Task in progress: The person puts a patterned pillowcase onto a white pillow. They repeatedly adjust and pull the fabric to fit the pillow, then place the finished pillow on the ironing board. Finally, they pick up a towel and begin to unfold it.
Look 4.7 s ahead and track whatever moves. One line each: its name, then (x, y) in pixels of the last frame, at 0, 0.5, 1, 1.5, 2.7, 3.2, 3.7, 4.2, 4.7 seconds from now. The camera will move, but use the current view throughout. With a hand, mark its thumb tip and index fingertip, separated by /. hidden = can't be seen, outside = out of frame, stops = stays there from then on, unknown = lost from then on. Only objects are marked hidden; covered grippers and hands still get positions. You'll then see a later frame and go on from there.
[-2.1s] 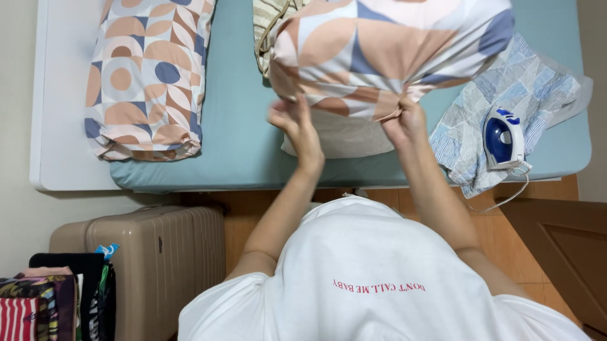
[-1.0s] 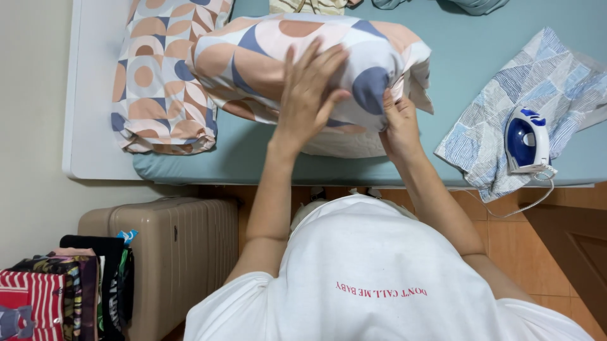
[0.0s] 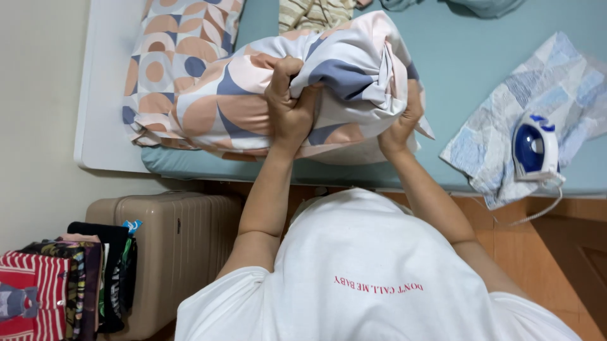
peach and blue patterned pillowcase: (294, 95) (341, 70) (344, 79) (295, 82) (293, 88) (305, 99) (308, 90) stops
white quilted pillow: (351, 142) (404, 109) (411, 96) (389, 91) (436, 98) (443, 114) (433, 101) (427, 76) (426, 72)
left hand: (325, 80)/(308, 77) (233, 119)/(244, 108) (323, 92)/(311, 74) (225, 106)/(228, 102) (339, 110)/(339, 106) (319, 137)/(308, 126) (315, 109)/(307, 99) (311, 92)/(299, 80) (289, 119)/(285, 109)
right hand: (381, 94)/(390, 82) (320, 108)/(312, 104) (319, 117)/(321, 112) (313, 121)/(316, 99) (345, 114)/(343, 116) (343, 93)/(339, 92) (335, 102)/(332, 109) (355, 110)/(355, 114) (345, 98)/(353, 92)

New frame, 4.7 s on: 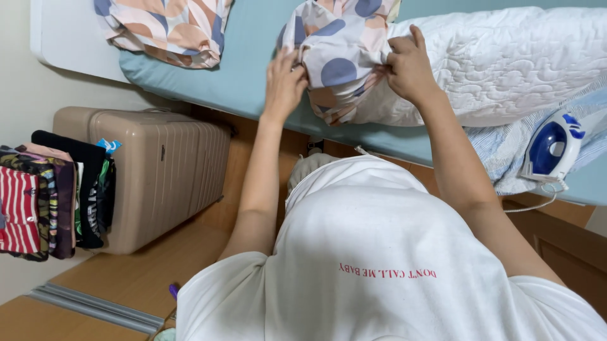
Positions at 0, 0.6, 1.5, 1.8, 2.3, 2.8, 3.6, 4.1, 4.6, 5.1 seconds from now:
peach and blue patterned pillowcase: (339, 55) (336, 55) (323, 55) (329, 59) (330, 48) (324, 47) (418, 20) (425, 6) (429, 10) (409, 8)
white quilted pillow: (479, 66) (473, 79) (475, 73) (465, 74) (478, 66) (475, 60) (370, 105) (383, 91) (356, 107) (356, 103)
left hand: (306, 82)/(305, 69) (300, 64)/(298, 63) (243, 68)/(234, 62) (311, 113)/(305, 112) (354, 94)/(350, 86) (354, 103)/(354, 96) (373, 89)/(357, 79) (291, 26)/(292, 4) (333, 51)/(342, 58) (297, 30)/(296, 28)
right hand: (378, 72)/(388, 67) (374, 88)/(377, 87) (375, 85)/(382, 84) (373, 78)/(378, 75) (386, 57)/(382, 56) (383, 58)/(388, 42) (508, 54)/(500, 39) (501, 52)/(504, 42) (414, 51)/(394, 44) (381, 81)/(392, 47)

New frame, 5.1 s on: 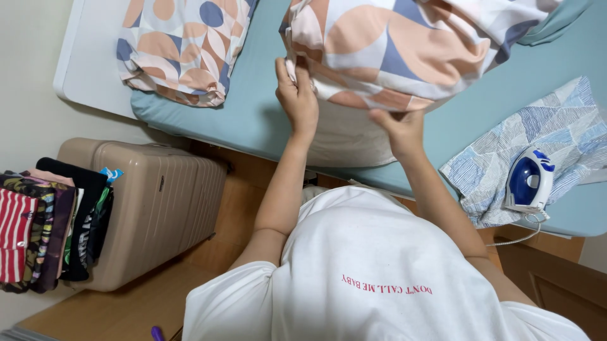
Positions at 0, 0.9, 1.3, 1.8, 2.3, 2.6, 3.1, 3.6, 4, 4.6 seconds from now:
peach and blue patterned pillowcase: (398, 49) (462, 63) (471, 75) (471, 66) (467, 71) (452, 75) (444, 64) (403, 63) (400, 63) (405, 58)
white quilted pillow: (353, 128) (363, 117) (385, 140) (390, 134) (386, 139) (385, 149) (391, 142) (369, 140) (370, 145) (370, 145)
left hand: (301, 64)/(300, 63) (405, 107)/(402, 101) (378, 110)/(392, 92) (364, 64)/(374, 57) (367, 59)/(374, 61) (359, 102)/(365, 100) (405, 116)/(417, 112) (350, 111)/(366, 93) (368, 123)/(367, 120) (376, 116)/(368, 102)
right hand: (376, 108)/(385, 80) (457, 104)/(479, 88) (490, 103)/(492, 85) (485, 106)/(478, 94) (498, 104)/(487, 84) (491, 104)/(474, 83) (449, 103)/(445, 91) (429, 93)/(423, 88) (437, 89)/(420, 79) (422, 76)/(399, 65)

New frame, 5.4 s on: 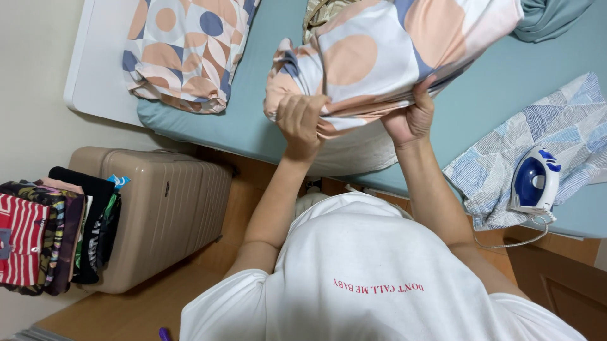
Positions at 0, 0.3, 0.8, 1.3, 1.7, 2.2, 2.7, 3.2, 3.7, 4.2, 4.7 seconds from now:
peach and blue patterned pillowcase: (384, 59) (384, 65) (374, 64) (369, 59) (348, 56) (324, 66) (313, 67) (314, 81) (320, 95) (322, 94) (317, 92)
white quilted pillow: (353, 147) (351, 143) (351, 140) (357, 143) (346, 139) (353, 141) (350, 142) (366, 153) (356, 159) (358, 161) (351, 159)
left hand: (340, 117)/(326, 100) (325, 90)/(328, 79) (309, 81)/(308, 78) (299, 104)/(299, 77) (322, 65)/(328, 46) (308, 92)/(296, 82) (321, 100)/(316, 83) (354, 174)/(349, 104) (313, 80)/(307, 81) (334, 83)/(321, 85) (322, 75)/(317, 69)
right hand: (436, 84)/(399, 58) (427, 83)/(408, 64) (455, 100)/(435, 83) (460, 85)/(444, 68) (424, 104)/(405, 94) (400, 56)/(414, 53) (420, 65)/(415, 75) (422, 73)/(423, 77) (433, 78)/(433, 82) (407, 79)/(419, 73) (395, 89)/(410, 52)

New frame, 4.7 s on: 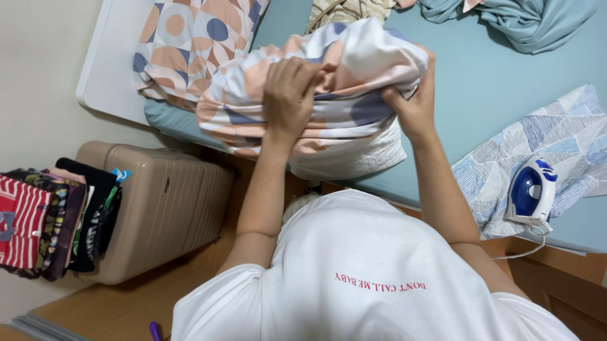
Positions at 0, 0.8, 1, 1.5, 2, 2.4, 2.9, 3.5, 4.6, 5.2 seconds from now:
peach and blue patterned pillowcase: (318, 90) (362, 49) (361, 46) (379, 56) (408, 58) (411, 63) (431, 67) (409, 68) stops
white quilted pillow: (349, 156) (336, 132) (343, 128) (337, 143) (336, 151) (339, 150) (341, 155) (354, 148) (347, 149) (350, 152)
left hand: (323, 74)/(318, 68) (266, 90)/(265, 89) (305, 100)/(311, 93) (301, 96)/(306, 101) (338, 103)/(334, 90) (326, 103)/(329, 88) (345, 125)/(353, 105) (322, 98)/(326, 78) (339, 102)/(343, 88) (347, 111)/(351, 93)
right hand: (392, 88)/(407, 53) (452, 32)/(463, 22) (401, 73)/(407, 68) (357, 106)/(353, 101) (381, 107)/(355, 97) (377, 119)/(370, 106) (395, 120)/(380, 105) (428, 119)/(414, 95) (396, 116)/(385, 89) (412, 112)/(398, 94)

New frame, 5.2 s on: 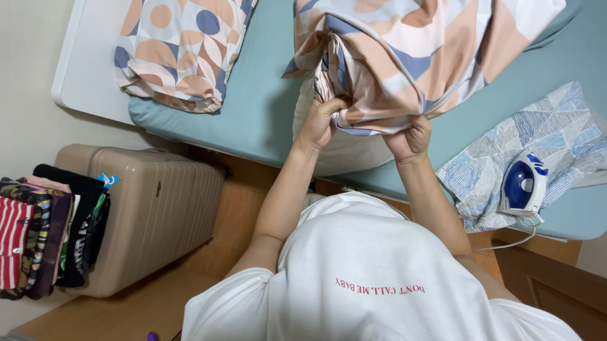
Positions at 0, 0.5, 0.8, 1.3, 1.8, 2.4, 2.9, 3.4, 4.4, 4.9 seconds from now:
peach and blue patterned pillowcase: (413, 57) (390, 60) (378, 59) (370, 57) (375, 57) (356, 65) (313, 86) (291, 114) (309, 107) (329, 109)
white quilted pillow: (349, 148) (339, 148) (342, 148) (348, 143) (356, 143) (367, 154) (391, 149) (395, 145) (431, 108) (430, 103)
left hand: (346, 105)/(350, 86) (317, 88)/(320, 77) (306, 88)/(298, 76) (301, 94)/(305, 83) (353, 107)/(349, 99) (433, 60)/(408, 8) (352, 78)/(335, 50) (290, 119)/(287, 90) (241, 111)/(242, 101) (265, 104)/(254, 98)
right hand: (414, 106)/(399, 88) (425, 116)/(383, 103) (420, 103)/(382, 93) (418, 87)/(410, 76) (414, 95)/(404, 83) (431, 109)/(412, 96) (414, 76)/(413, 83) (395, 70)/(385, 64) (375, 77)/(376, 83) (420, 67)/(414, 80)

